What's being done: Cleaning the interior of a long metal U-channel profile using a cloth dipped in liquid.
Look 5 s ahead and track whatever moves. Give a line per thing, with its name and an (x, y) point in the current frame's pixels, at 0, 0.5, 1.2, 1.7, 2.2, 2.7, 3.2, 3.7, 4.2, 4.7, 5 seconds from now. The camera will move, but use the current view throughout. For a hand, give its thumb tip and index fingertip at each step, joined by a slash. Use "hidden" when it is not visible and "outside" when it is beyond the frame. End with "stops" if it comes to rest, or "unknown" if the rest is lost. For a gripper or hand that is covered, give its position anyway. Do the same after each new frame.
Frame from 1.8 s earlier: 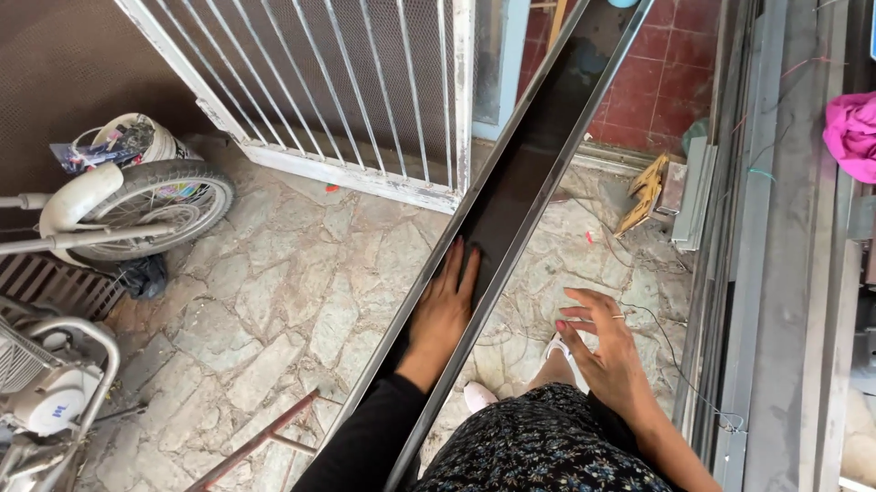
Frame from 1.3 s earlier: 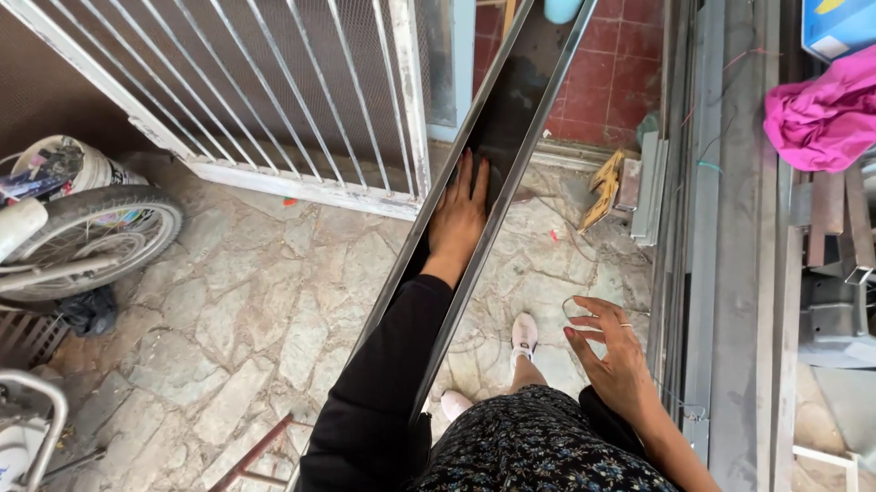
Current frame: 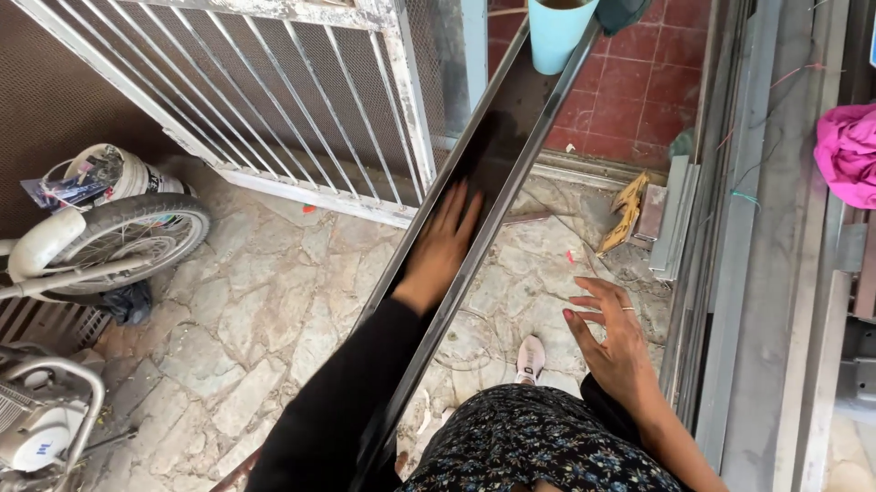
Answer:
dark sandpaper sheet: hidden (424, 282) (445, 242) (444, 220) (465, 191) (484, 163) (502, 135) (507, 133) (511, 132) (516, 130) (501, 170)
left hand: (440, 241)/(478, 194) (389, 320)/(434, 263) (413, 279)/(455, 219) (455, 253)/(453, 204) (478, 227)/(480, 176) (452, 238)/(471, 189) (474, 183)/(516, 138) (496, 214)/(502, 167) (446, 246)/(485, 196) (505, 161)/(529, 121) (495, 195)/(512, 160)
right hand: (569, 315)/(574, 282) (607, 300)/(608, 271) (643, 276)/(638, 248) (655, 277)/(661, 247) (685, 294)/(685, 262) (706, 313)/(704, 283) (662, 298)/(658, 264) (641, 281)/(638, 254) (640, 290)/(637, 263) (487, 369)/(450, 295) (365, 478)/(331, 468)

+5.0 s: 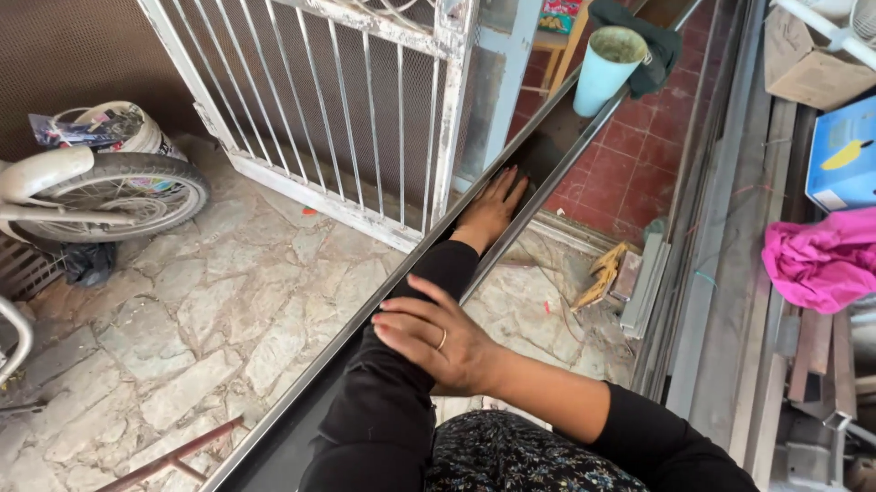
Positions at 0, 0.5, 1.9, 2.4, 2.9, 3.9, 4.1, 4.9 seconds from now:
dark sandpaper sheet: (515, 186) hidden hidden (466, 238) (506, 205) (515, 181) stops
left hand: (504, 208)/(525, 181) (410, 292)/(461, 256) (462, 257)/(477, 215) (451, 275)/(477, 227) (514, 230)/(510, 190) (594, 165)/(565, 142) (612, 190)/(580, 169) (636, 195)/(603, 174)
right hand: (393, 360)/(372, 337) outside (629, 292)/(646, 258) (621, 213)/(621, 195) (625, 103)/(628, 84) (645, 70)/(639, 2) (628, 84)/(624, 0) (618, 87)/(615, 71)

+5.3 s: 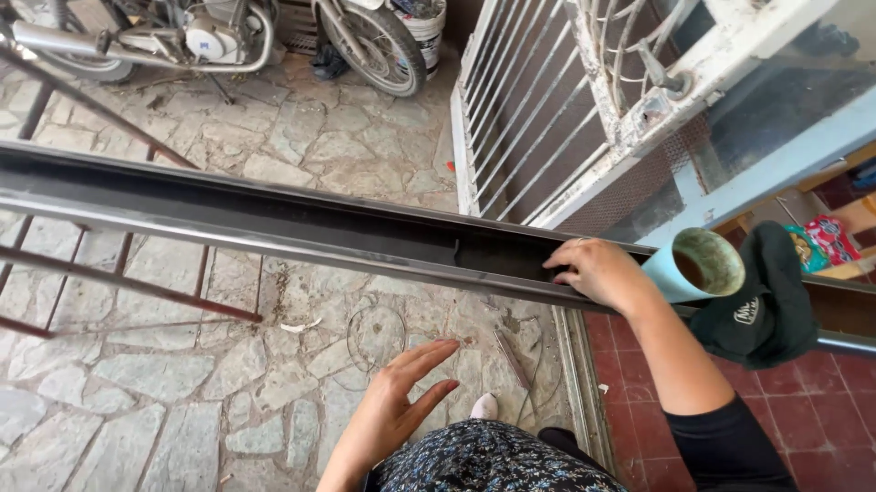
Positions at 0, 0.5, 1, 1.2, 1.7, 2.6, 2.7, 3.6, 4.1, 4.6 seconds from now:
dark sandpaper sheet: (506, 257) (509, 256) (505, 236) (528, 220) (657, 212) (716, 262) (705, 263) (714, 265) (748, 258) (583, 166)
left hand: (455, 387)/(458, 345) (391, 406)/(387, 362) (403, 411)/(397, 359) (433, 387)/(427, 329) (592, 226)/(576, 215) (591, 262)/(594, 219) (543, 289)/(536, 253) (487, 293)/(489, 255) (427, 299)/(433, 258) (355, 293)/(355, 256)
right hand: (559, 279)/(547, 266) (565, 276)/(561, 272) (565, 240)/(564, 232) (591, 217)/(591, 211) (754, 245)/(760, 227) (718, 283)/(738, 234) (723, 304)/(720, 245) (753, 285)/(747, 269) (777, 262)/(778, 259) (582, 166)/(604, 156)

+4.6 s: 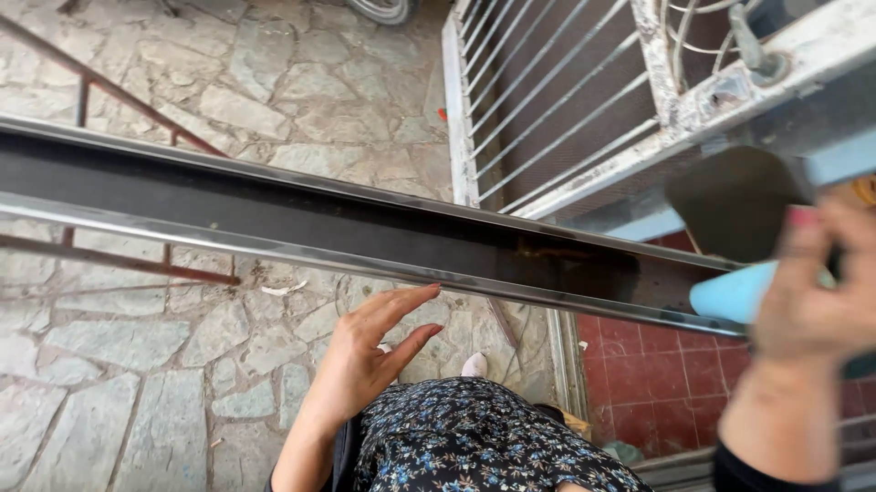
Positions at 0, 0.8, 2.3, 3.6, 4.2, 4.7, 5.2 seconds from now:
dark sandpaper sheet: (739, 202) (285, 201) (266, 212) stops
dark green cloth: (822, 329) (822, 329) (861, 404) (414, 236) (627, 274) (524, 269) (472, 258)
left hand: (436, 334)/(436, 289) (268, 341)/(251, 315) (476, 280)/(480, 255) (357, 331)/(337, 303) (469, 331)/(475, 305) (398, 353)/(393, 320) (393, 349)/(393, 310)
right hand: (758, 213)/(768, 192) (253, 274)/(242, 262) outside (388, 254)/(358, 233) (627, 275)/(612, 277) (489, 256)/(495, 290) (492, 250)/(484, 276)

